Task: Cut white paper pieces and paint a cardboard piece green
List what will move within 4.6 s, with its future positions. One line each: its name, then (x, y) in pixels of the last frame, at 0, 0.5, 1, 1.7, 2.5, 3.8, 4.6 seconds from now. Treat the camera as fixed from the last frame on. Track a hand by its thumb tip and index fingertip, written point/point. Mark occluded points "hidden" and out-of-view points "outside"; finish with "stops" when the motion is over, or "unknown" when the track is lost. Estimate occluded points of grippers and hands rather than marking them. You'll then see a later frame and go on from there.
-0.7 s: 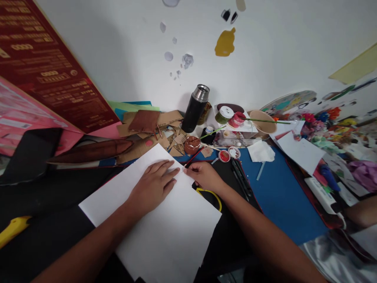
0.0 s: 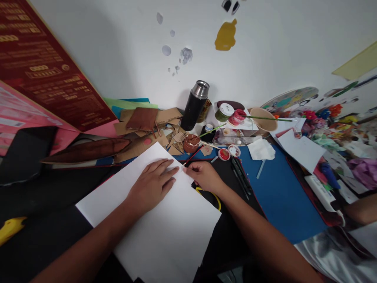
large white paper sheet: (154, 213) (154, 213) (154, 213) (154, 213) (153, 216) outside (280, 184)
small white paper piece: (188, 175) (188, 176) (188, 176) (190, 175) (195, 173) (194, 170) hidden
left hand: (173, 178)/(178, 168) (173, 179)/(178, 168) (173, 178)/(179, 168) (173, 178)/(178, 169) (159, 219)/(171, 191) outside (241, 181)/(262, 179)
right hand: (183, 169)/(190, 178) (184, 169)/(190, 178) (184, 168)/(190, 178) (187, 166)/(194, 176) (194, 162)/(197, 173) (193, 161)/(193, 169) unknown

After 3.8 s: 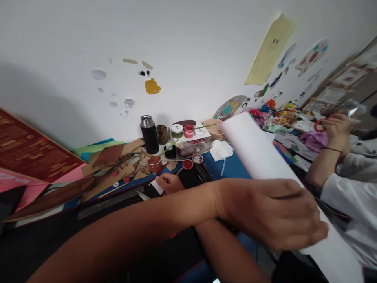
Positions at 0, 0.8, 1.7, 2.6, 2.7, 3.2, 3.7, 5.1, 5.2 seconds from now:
large white paper sheet: (280, 185) (241, 174) stops
small white paper piece: (157, 186) hidden (128, 189) (116, 197) (115, 197) (110, 203) (108, 202) (105, 203) (103, 203)
red and yellow handled scissors: (145, 197) (145, 197) (145, 197) (145, 197) (145, 197) (145, 197) (159, 203) (116, 193) (117, 202)
left hand: (297, 226)/(302, 226) (185, 181)/(200, 173) (154, 215)/(159, 208) (113, 198)/(111, 206) (112, 198)/(112, 205) (116, 200)/(115, 208) (111, 199)/(112, 207) (106, 197)/(113, 206) (106, 199)/(111, 205)

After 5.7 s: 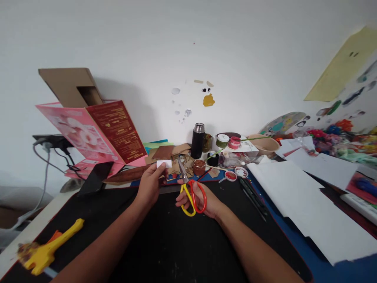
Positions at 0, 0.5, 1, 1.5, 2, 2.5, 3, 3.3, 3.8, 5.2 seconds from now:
small white paper piece: (164, 164) (168, 166) (166, 163) (164, 162) (172, 167) (175, 168) (176, 167) (175, 166) (175, 167) (178, 171)
left hand: (167, 163)/(166, 169) (173, 163)/(171, 169) (170, 161)/(169, 165) (170, 161)/(167, 165) (178, 165)/(172, 171) (180, 168)/(176, 172) (181, 167)/(178, 169) (178, 164)/(174, 169) (181, 165)/(174, 170) (184, 170)/(177, 175)
right hand: (192, 180)/(177, 182) (190, 179)/(179, 186) (194, 187)/(174, 186) (189, 181)/(177, 189) (183, 184)/(177, 190) (184, 183)/(179, 191) (183, 186)/(175, 192) (182, 187)/(176, 191) (180, 189)/(174, 192) (179, 189)/(180, 199)

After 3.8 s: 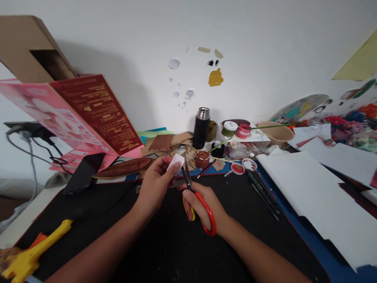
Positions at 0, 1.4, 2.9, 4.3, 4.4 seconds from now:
right hand: (182, 190)/(175, 191) (181, 189)/(183, 198) stops

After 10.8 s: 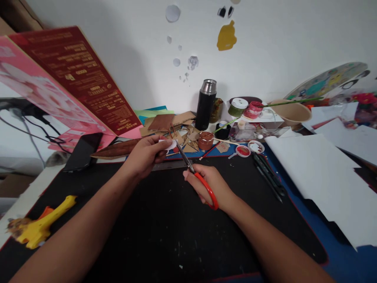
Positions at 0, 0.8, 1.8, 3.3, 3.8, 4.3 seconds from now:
left hand: (177, 142)/(168, 147) (178, 142)/(167, 146) (183, 146)/(173, 149) (183, 149)/(174, 155) stops
right hand: (181, 174)/(191, 183) (178, 177)/(182, 181) (182, 170)/(185, 182) stops

